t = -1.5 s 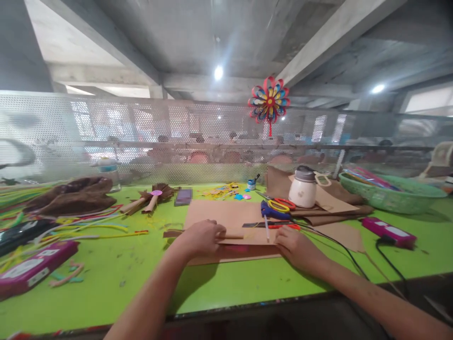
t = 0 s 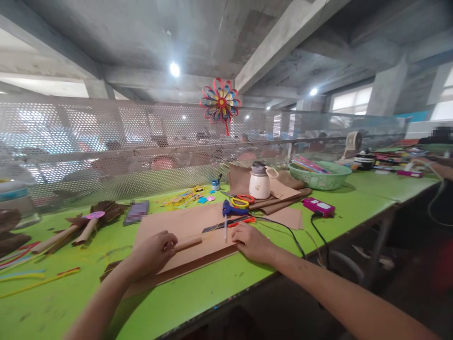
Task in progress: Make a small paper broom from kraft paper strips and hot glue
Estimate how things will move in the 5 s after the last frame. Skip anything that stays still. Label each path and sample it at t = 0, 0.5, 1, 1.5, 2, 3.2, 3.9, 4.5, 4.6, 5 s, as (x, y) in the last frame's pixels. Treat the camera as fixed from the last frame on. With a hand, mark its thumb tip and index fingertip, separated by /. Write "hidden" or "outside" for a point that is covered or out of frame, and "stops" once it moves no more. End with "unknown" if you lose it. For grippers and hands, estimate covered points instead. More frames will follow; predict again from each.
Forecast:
medium kraft paper offcut: (280, 191) (280, 191) (280, 191) (280, 191) (280, 191) (280, 191) (280, 191) (280, 191) (279, 187) (284, 182)
right hand: (236, 241)/(234, 247) (239, 243)/(234, 249) (240, 245)/(234, 249) (239, 247)/(234, 250) (238, 246)/(233, 248) (241, 249)/(231, 248) (246, 228)/(236, 228) (274, 194)/(279, 190) (276, 196)/(279, 192) (287, 189)/(291, 186)

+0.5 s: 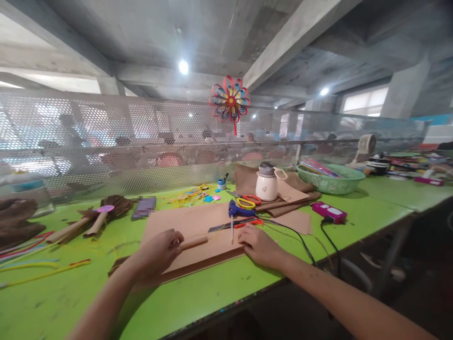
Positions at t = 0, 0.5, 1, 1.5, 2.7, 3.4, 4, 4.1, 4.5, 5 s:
medium kraft paper offcut: (287, 194) (287, 194) (287, 194) (287, 194) (287, 194) (287, 194) (287, 194) (287, 190) (292, 184) (290, 180)
left hand: (181, 246)/(180, 251) (181, 248)/(182, 249) (180, 239)/(182, 245) (184, 239)/(184, 242) (186, 243)/(186, 250) (184, 245)/(185, 250) (185, 243)/(185, 252) (186, 244)/(186, 250) (187, 243)/(187, 248) (187, 243)/(188, 245)
right hand: (245, 245)/(241, 251) (246, 248)/(241, 252) (246, 249)/(240, 252) (244, 248)/(239, 250) (248, 251)/(238, 250) (254, 230)/(244, 230) (282, 197)/(287, 193) (283, 199)/(287, 195) (295, 192)/(299, 189) (299, 188)/(298, 185)

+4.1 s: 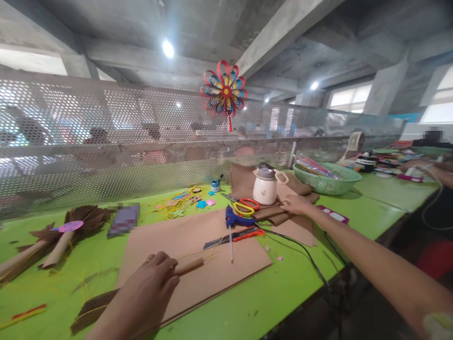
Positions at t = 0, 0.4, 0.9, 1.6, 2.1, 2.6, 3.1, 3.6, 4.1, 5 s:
small kraft paper piece: (297, 231) (297, 231) (297, 231) (297, 231) (297, 231) (294, 225) (295, 222) (295, 221) (295, 226) (211, 269)
paper broom with kraft handle: (147, 284) (147, 283) (148, 285) (146, 286) (149, 283) (151, 285) (148, 292) (147, 295) (146, 298) outside
medium kraft paper offcut: (287, 193) (292, 186) (289, 182) (287, 192) (291, 194) stops
left hand: (178, 271)/(178, 276) (180, 271)/(180, 274) (180, 270)/(180, 269) (179, 271)/(179, 274) (180, 272)/(180, 271) (182, 272)/(180, 269) (182, 271)/(180, 267) (181, 270)/(179, 266) (181, 271)/(179, 266) (179, 269)/(180, 249)
right hand: (283, 202)/(286, 197) (295, 195)/(298, 191) (299, 191)/(298, 187) (285, 199)/(285, 198) (288, 213)/(288, 216) (305, 235)/(305, 239) (307, 234)/(306, 238) (313, 234)/(310, 238) (307, 238)/(317, 241) (229, 297)/(217, 302)

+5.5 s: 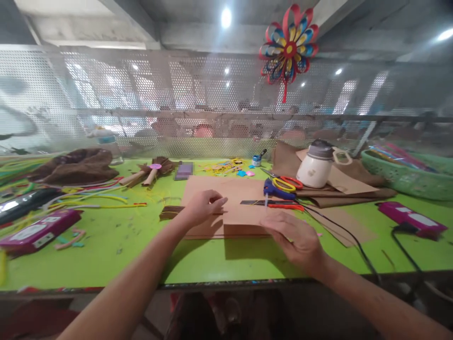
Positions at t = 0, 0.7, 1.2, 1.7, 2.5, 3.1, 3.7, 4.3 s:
small kraft paper piece: (248, 216) (226, 217) (225, 226) (237, 221) (243, 226) stops
left hand: (227, 197)/(221, 205) (216, 206)/(224, 205) (227, 214)/(235, 211) (239, 247)/(251, 212) (238, 225)/(237, 229) (235, 221)/(227, 230) stops
right hand: (272, 232)/(261, 227) (250, 218)/(238, 218) (241, 235)/(236, 237) (244, 229)/(240, 206) (249, 214)/(255, 218) (249, 213)/(252, 217) stops

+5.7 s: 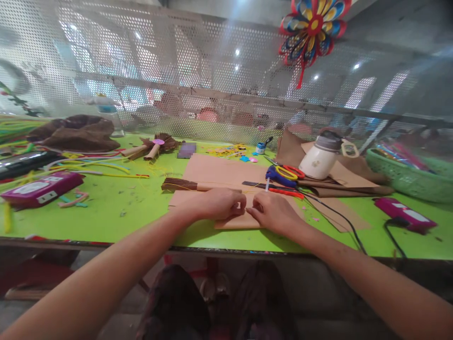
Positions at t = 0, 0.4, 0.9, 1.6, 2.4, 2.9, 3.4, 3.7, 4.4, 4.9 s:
small kraft paper piece: (239, 220) (239, 219) (234, 220) (234, 219) (240, 233) (241, 233) (245, 231) (246, 231) (239, 221) (247, 218)
left hand: (235, 209)/(238, 214) (235, 208)/(235, 213) (234, 207)/(238, 212) (233, 204)/(239, 206) (244, 259)/(244, 235) (242, 260)/(243, 232) (248, 267)/(245, 238) (246, 259)/(245, 236) (221, 257)/(217, 235) (240, 233)/(232, 212)
right hand: (249, 209)/(257, 212) (252, 215)/(250, 211) (246, 232)/(237, 222) (243, 228)/(239, 227) (249, 238)/(237, 227) (253, 245)/(242, 228) (263, 248)/(252, 228) (262, 251)/(254, 231) (266, 255)/(261, 225) (270, 247)/(263, 223)

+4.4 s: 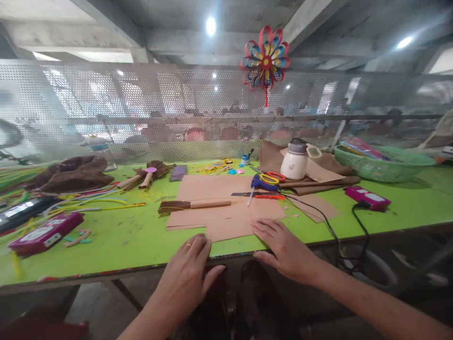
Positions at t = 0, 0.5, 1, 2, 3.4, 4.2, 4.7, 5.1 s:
small kraft paper piece: (230, 230) (238, 226) (234, 228) (240, 231) (235, 227) (238, 233) stops
orange utility knife: (259, 195) (259, 195) (257, 196) (288, 217) (279, 224) (281, 237) (283, 243) (281, 243)
left hand: (218, 264)/(213, 245) (233, 240)/(225, 223) (230, 234)/(224, 230) (230, 227)/(236, 222) (227, 221)/(230, 220) (235, 232)/(240, 224) stops
right hand: (256, 255)/(250, 229) (257, 247)/(250, 228) (273, 199)/(267, 197) (313, 227)/(297, 215) (288, 229)/(278, 223) (290, 243)/(275, 233) (298, 250)/(282, 241) (290, 249)/(275, 241)

